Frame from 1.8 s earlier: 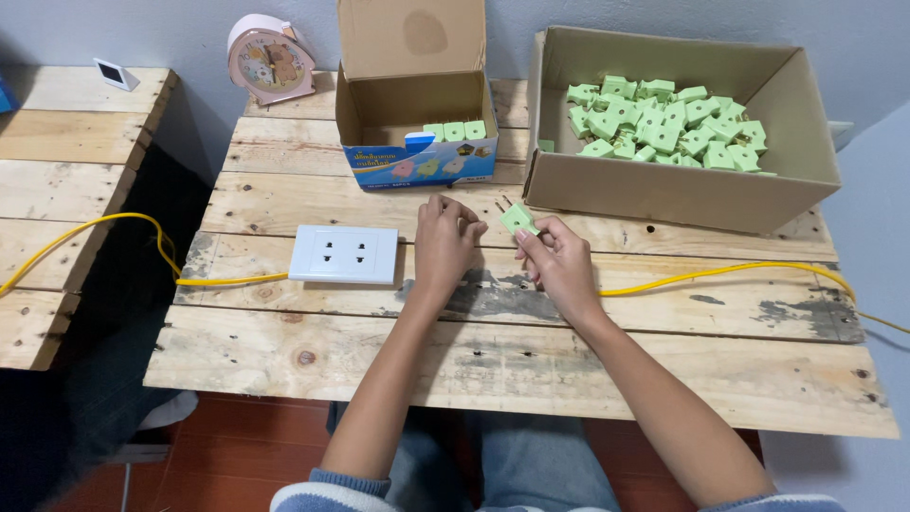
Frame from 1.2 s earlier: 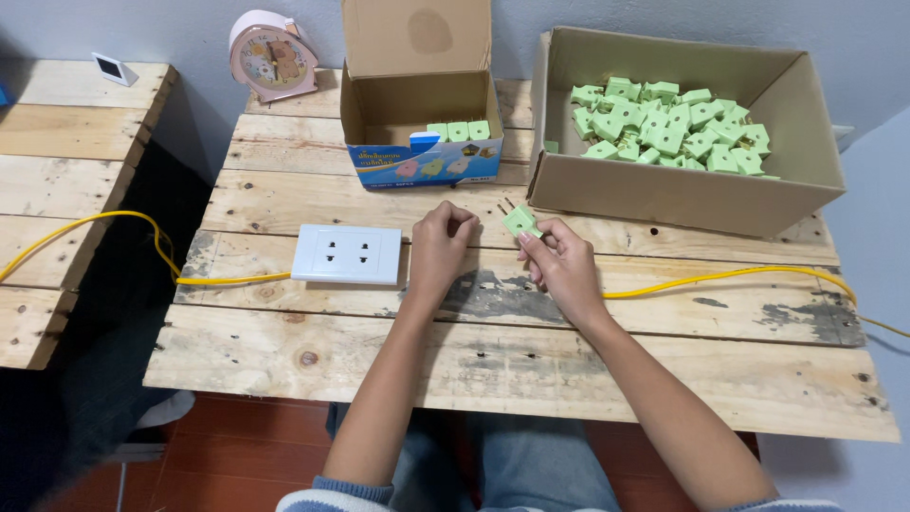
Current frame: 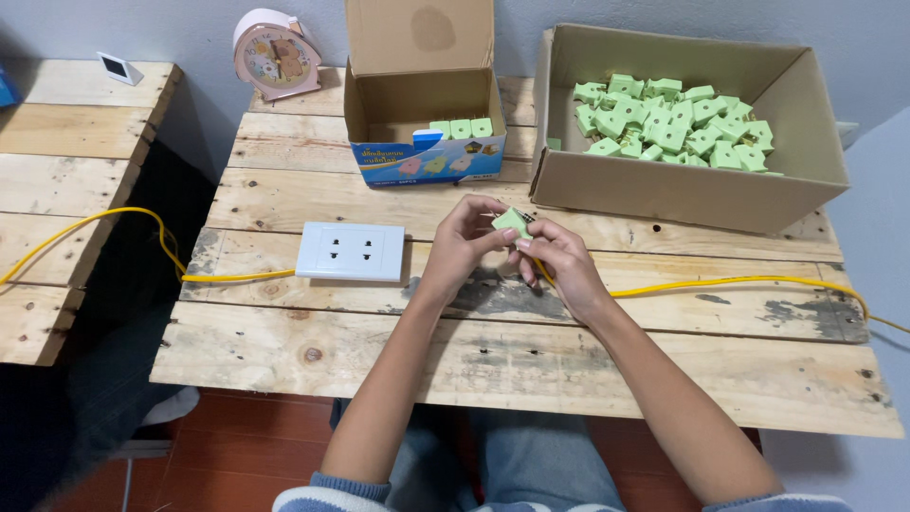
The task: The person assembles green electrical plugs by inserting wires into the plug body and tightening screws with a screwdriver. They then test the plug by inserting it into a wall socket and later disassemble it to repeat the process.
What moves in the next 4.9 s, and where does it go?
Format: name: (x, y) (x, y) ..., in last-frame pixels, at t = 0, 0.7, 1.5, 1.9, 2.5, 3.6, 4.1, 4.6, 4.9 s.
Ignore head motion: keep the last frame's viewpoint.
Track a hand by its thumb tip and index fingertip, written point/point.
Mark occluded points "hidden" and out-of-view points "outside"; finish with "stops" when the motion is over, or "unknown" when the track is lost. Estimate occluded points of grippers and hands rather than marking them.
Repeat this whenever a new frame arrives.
green electrical plug: (510, 223) (524, 211) (510, 201) (484, 198) (457, 190) (501, 210) (467, 196) stops
red and yellow screwdriver: hidden hidden hidden hidden (563, 241) hidden (543, 221) (511, 207) (505, 213)
yellow plug cable: (721, 280) (725, 279) (711, 260) (705, 263) (685, 246) (700, 253) (690, 253) stops
left hand: (520, 234)/(505, 207) (503, 211)/(501, 181) (499, 215)/(509, 202) (485, 199)/(485, 193) (453, 192)/(458, 186) (498, 214)/(501, 207) (460, 194)/(471, 191) (455, 194)/(460, 190) (456, 194)/(460, 187)
right hand: (519, 237)/(515, 237) (533, 224)/(524, 224) (512, 227)/(521, 198) (506, 243)/(500, 226) (495, 229)/(502, 229) (505, 208)/(515, 214) (535, 226)/(548, 215) (510, 220)/(515, 210) (505, 223)/(512, 214)

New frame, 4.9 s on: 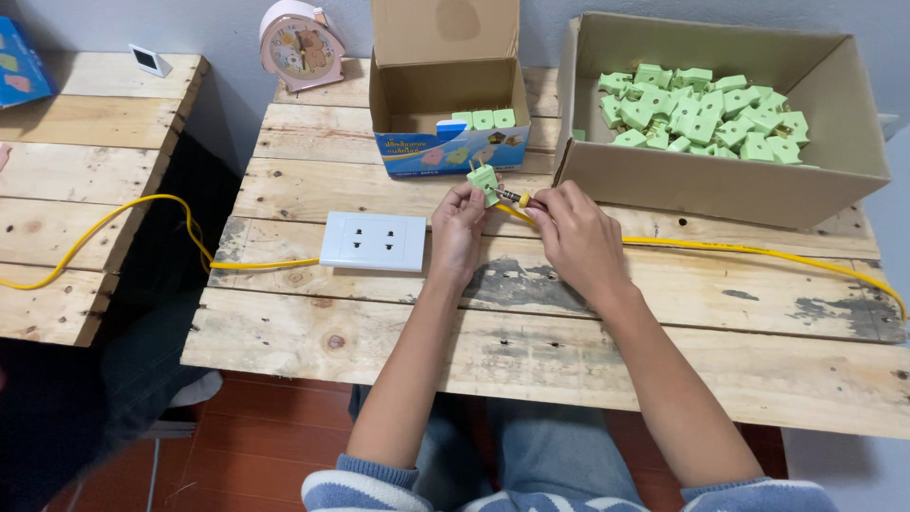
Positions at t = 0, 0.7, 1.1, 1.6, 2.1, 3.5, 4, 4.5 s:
right hand: (529, 212)/(537, 203) (526, 210)/(532, 200) (531, 204)/(542, 179) (548, 212)/(555, 183) (540, 204)/(566, 190) (530, 200)/(554, 208) (532, 200)/(555, 210) (527, 209)/(556, 189)

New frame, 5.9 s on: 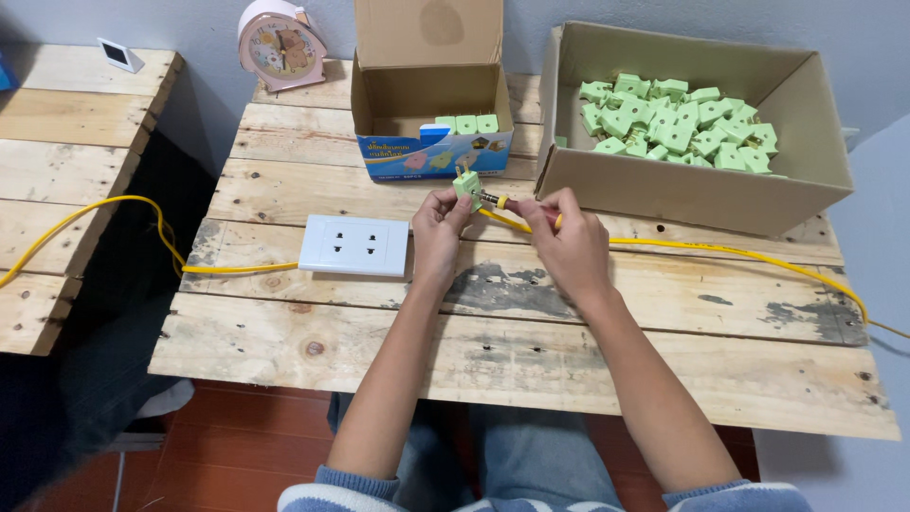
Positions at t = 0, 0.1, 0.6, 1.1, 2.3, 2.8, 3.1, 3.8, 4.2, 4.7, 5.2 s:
green electrical plug: (466, 188) (463, 188) (467, 186) (465, 187) (472, 189) (461, 189) (459, 190) (466, 205) (431, 246) (365, 249) (366, 241)
red and yellow screwdriver: (515, 206) (520, 206) (523, 207) (521, 207) (525, 209) (539, 190) (538, 200) (533, 222) stops
yellow plug cable: (691, 246) (689, 249) (688, 247) (689, 249) (688, 242) (689, 251) (687, 246) (701, 256) (671, 257) (626, 230) (620, 216)
left hand: (468, 193)/(465, 188) (464, 193)/(462, 188) (466, 193)/(463, 187) (466, 193)/(464, 189) (474, 199)/(469, 192) (460, 196)/(447, 175) (460, 193)/(441, 166) (477, 206)/(441, 166) (395, 279)/(340, 226) (379, 275)/(310, 230) (378, 272)/(316, 231)
right hand: (514, 203)/(537, 218) (515, 221)/(541, 196) (521, 212)/(545, 190) (520, 215)/(544, 190) (531, 195)/(551, 235) (550, 186)/(552, 202) (543, 209)/(552, 191) (472, 243)/(462, 244) (443, 250)/(438, 233) (363, 233)/(363, 231) (352, 228)/(373, 236)

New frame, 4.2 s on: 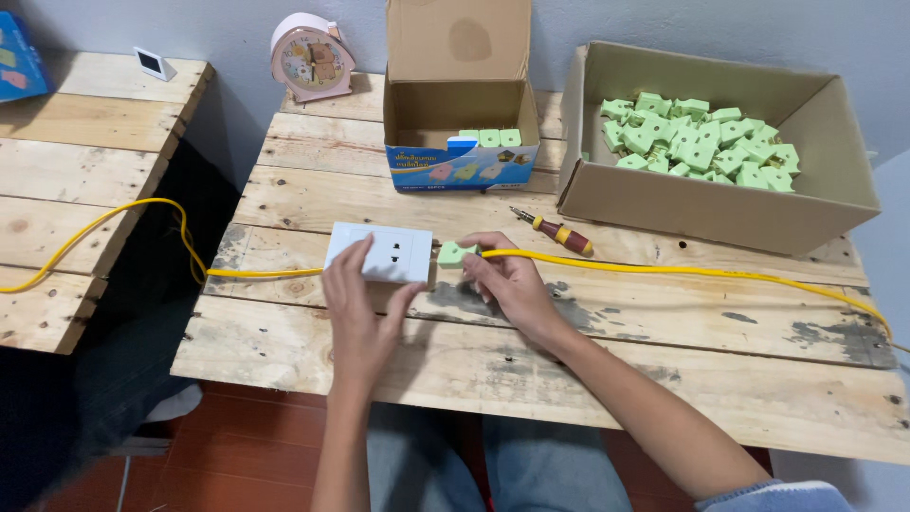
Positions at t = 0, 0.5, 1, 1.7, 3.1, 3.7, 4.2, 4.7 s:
green electrical plug: (455, 255) (391, 256) (393, 248) (392, 237) (390, 247) stops
yellow plug cable: (697, 272) (652, 243) (647, 229) (651, 218) stops
left hand: (419, 286)/(369, 232) (402, 283)/(337, 236) (401, 279)/(341, 237) (401, 282)/(341, 238) (399, 291)/(335, 241) (401, 289)/(334, 243) (401, 288)/(330, 241) (405, 288)/(328, 238)
right hand: (467, 259)/(462, 243) (390, 240)/(389, 238) (380, 234)/(399, 243) (380, 250)/(391, 236) (381, 266)/(392, 241) (389, 263)/(398, 242) stops

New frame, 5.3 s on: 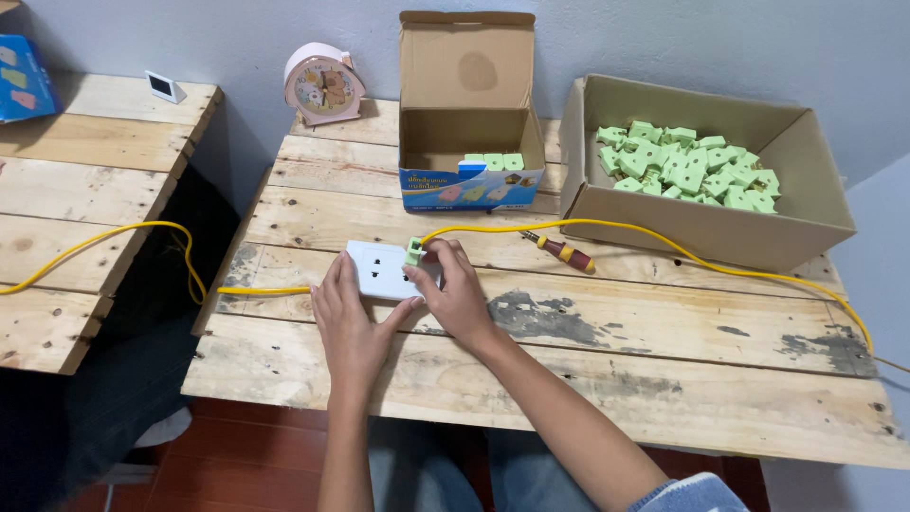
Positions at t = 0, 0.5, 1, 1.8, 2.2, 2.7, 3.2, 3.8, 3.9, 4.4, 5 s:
green electrical plug: (415, 252) (407, 258) (406, 258) (401, 261) (403, 260) (445, 267) (532, 252) (514, 243) stops
red and yellow screwdriver: (560, 252) (560, 252) (560, 252) (560, 252) (560, 252) (560, 252) (560, 252) (588, 228) (576, 205) (551, 211) (547, 219)
yellow plug cable: (658, 238) (651, 249) (655, 248) (648, 248) (647, 244) (685, 243) (762, 241) (739, 246) (739, 243) (738, 239) (732, 240)
left hand: (421, 301)/(345, 253) (419, 303)/(347, 255) (419, 303)/(348, 255) (414, 302)/(345, 258) (415, 306)/(345, 259) (443, 311)/(406, 259) (539, 270)/(527, 238) (520, 257)/(506, 230) (524, 259)/(513, 233) stops
right hand: (406, 269)/(419, 253) (401, 270)/(417, 260) (396, 274)/(414, 261) (393, 280)/(410, 261) (394, 278)/(411, 257) (430, 286)/(440, 263) (547, 280)/(560, 259) (581, 216)/(586, 213) (578, 199)/(581, 190) (556, 208)/(563, 191) (552, 212)/(560, 194)

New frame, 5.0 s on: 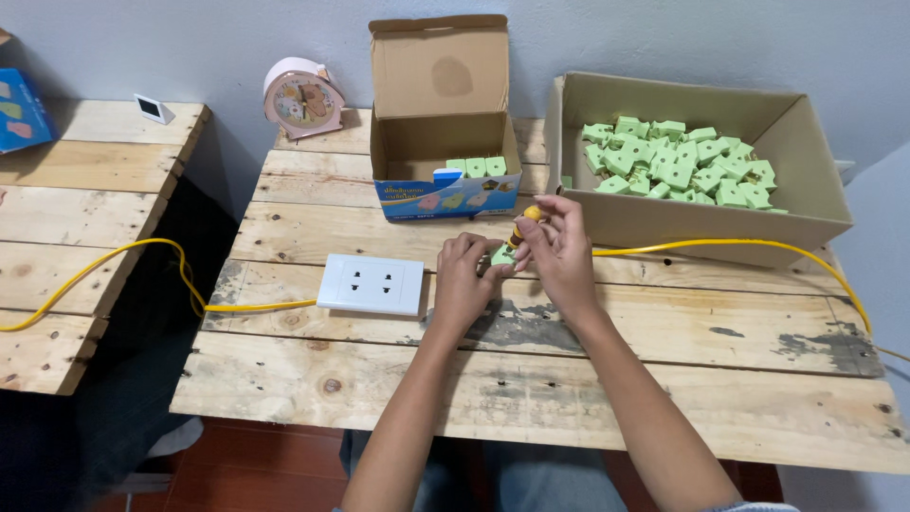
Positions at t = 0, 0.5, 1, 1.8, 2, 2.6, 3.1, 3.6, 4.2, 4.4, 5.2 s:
right hand: (528, 222)/(538, 202) (539, 215)/(531, 193) (536, 218)/(525, 209) (540, 210)/(522, 199) (538, 214)/(543, 197) (548, 214)/(538, 207) (548, 212)/(525, 202) (553, 209)/(531, 195) (536, 214)/(543, 202) (548, 210)/(532, 193) (533, 216)/(537, 196)

